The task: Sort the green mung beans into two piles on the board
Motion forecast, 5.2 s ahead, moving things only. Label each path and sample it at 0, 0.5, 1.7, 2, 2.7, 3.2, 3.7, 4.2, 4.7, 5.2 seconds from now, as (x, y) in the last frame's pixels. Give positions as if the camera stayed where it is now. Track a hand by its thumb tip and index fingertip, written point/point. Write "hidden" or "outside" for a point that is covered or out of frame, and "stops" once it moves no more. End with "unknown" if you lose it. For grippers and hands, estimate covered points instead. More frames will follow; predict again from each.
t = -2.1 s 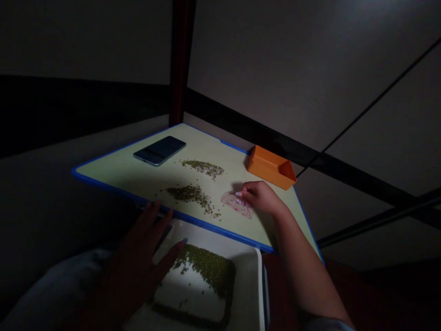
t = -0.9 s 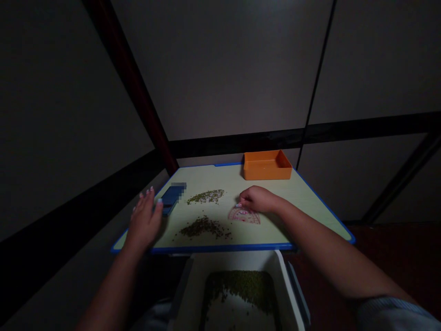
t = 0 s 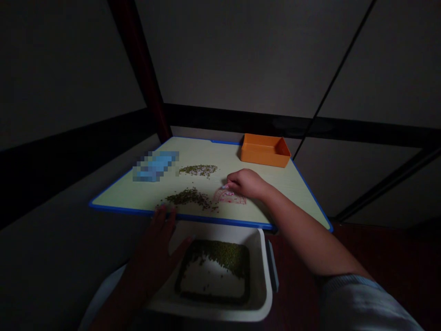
pink transparent plastic protractor: (229, 196) (234, 202) (239, 206) (239, 206) (236, 207) (234, 208) (233, 207) (237, 205) (237, 207) (234, 209)
right hand: (226, 186)/(231, 190) (231, 192)/(234, 196) (243, 196)/(239, 202) (238, 197)/(240, 202) (232, 200)/(238, 202) (230, 199)/(237, 203) (231, 199)/(237, 202) (236, 196)/(239, 200) (233, 199)/(240, 201) (231, 200)/(238, 204)

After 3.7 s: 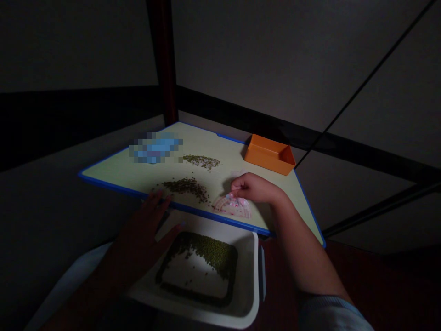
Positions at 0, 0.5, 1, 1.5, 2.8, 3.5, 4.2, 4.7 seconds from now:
pink transparent plastic protractor: (232, 206) (236, 204) (235, 206) (231, 208) (235, 196) (223, 192) (236, 200) (235, 200)
right hand: (231, 197)/(236, 201) (236, 195)/(238, 200) (233, 198)/(239, 201) (230, 198)/(237, 203) (238, 185)/(243, 191) (223, 181)/(227, 187) (232, 190)/(237, 195) (235, 190)/(238, 195)

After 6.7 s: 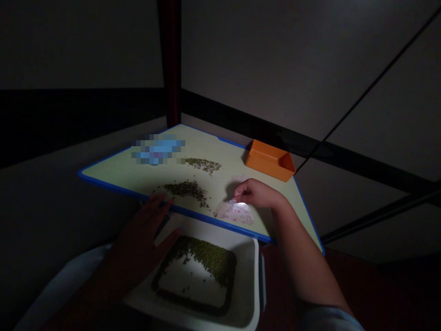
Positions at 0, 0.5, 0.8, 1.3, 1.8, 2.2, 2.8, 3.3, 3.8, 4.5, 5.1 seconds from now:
right hand: (233, 204)/(238, 207) (235, 202)/(241, 206) (231, 206)/(238, 210) (234, 203)/(240, 208) (238, 195)/(242, 201) (235, 200)/(237, 206) (234, 205)/(237, 209) (233, 205)/(238, 209) (231, 204)/(236, 208) (236, 199)/(240, 204) (231, 205)/(236, 208)

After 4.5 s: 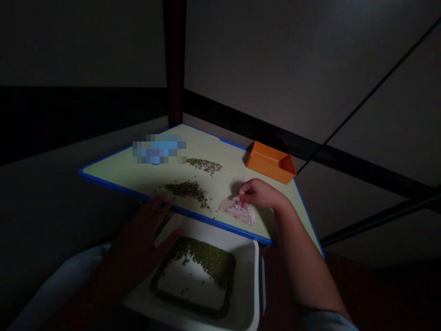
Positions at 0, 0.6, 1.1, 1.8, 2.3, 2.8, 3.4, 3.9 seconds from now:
pink transparent plastic protractor: (237, 210) (233, 215) (233, 215) (231, 215) (232, 217) (228, 215) (235, 201) (224, 209)
right hand: (237, 200)/(241, 206) (232, 206)/(237, 210) (232, 206)/(237, 210) (230, 206)/(234, 210) (230, 207)/(235, 211) (227, 207)/(233, 211) (236, 192)/(241, 198) (224, 200)/(231, 206)

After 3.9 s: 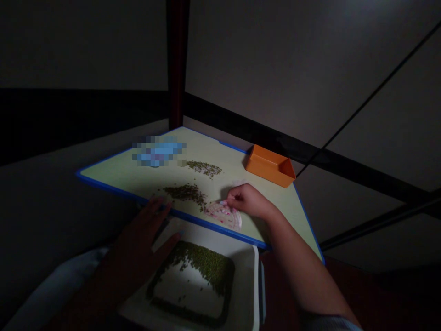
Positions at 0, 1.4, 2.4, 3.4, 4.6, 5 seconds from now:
pink transparent plastic protractor: (224, 213) (238, 217) (229, 210) (229, 196) (231, 198) (222, 191)
right hand: (224, 204)/(230, 210) (236, 207)/(240, 210) (231, 200)/(238, 205) (234, 185)/(238, 192) (235, 188)/(239, 195) (225, 182)/(229, 186)

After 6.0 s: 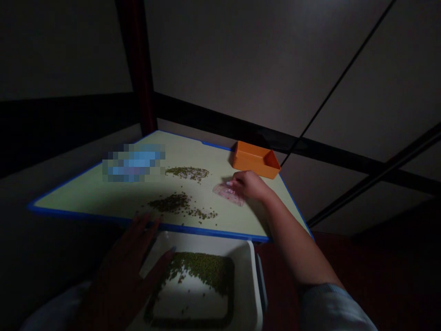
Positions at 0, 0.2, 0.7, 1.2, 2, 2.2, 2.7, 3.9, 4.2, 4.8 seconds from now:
pink transparent plastic protractor: (228, 193) (234, 207) (233, 221) (220, 217) (220, 221) (219, 221) (220, 216) (211, 219) (204, 216) (217, 207)
right hand: (230, 184)/(235, 189) (232, 198)/(238, 201) (228, 211)/(235, 212) (218, 206)/(225, 211) (217, 211)/(224, 214) (216, 212)/(223, 214) (218, 206)/(225, 211) (207, 211)/(217, 213) (201, 205)/(211, 211) (217, 196)/(226, 201)

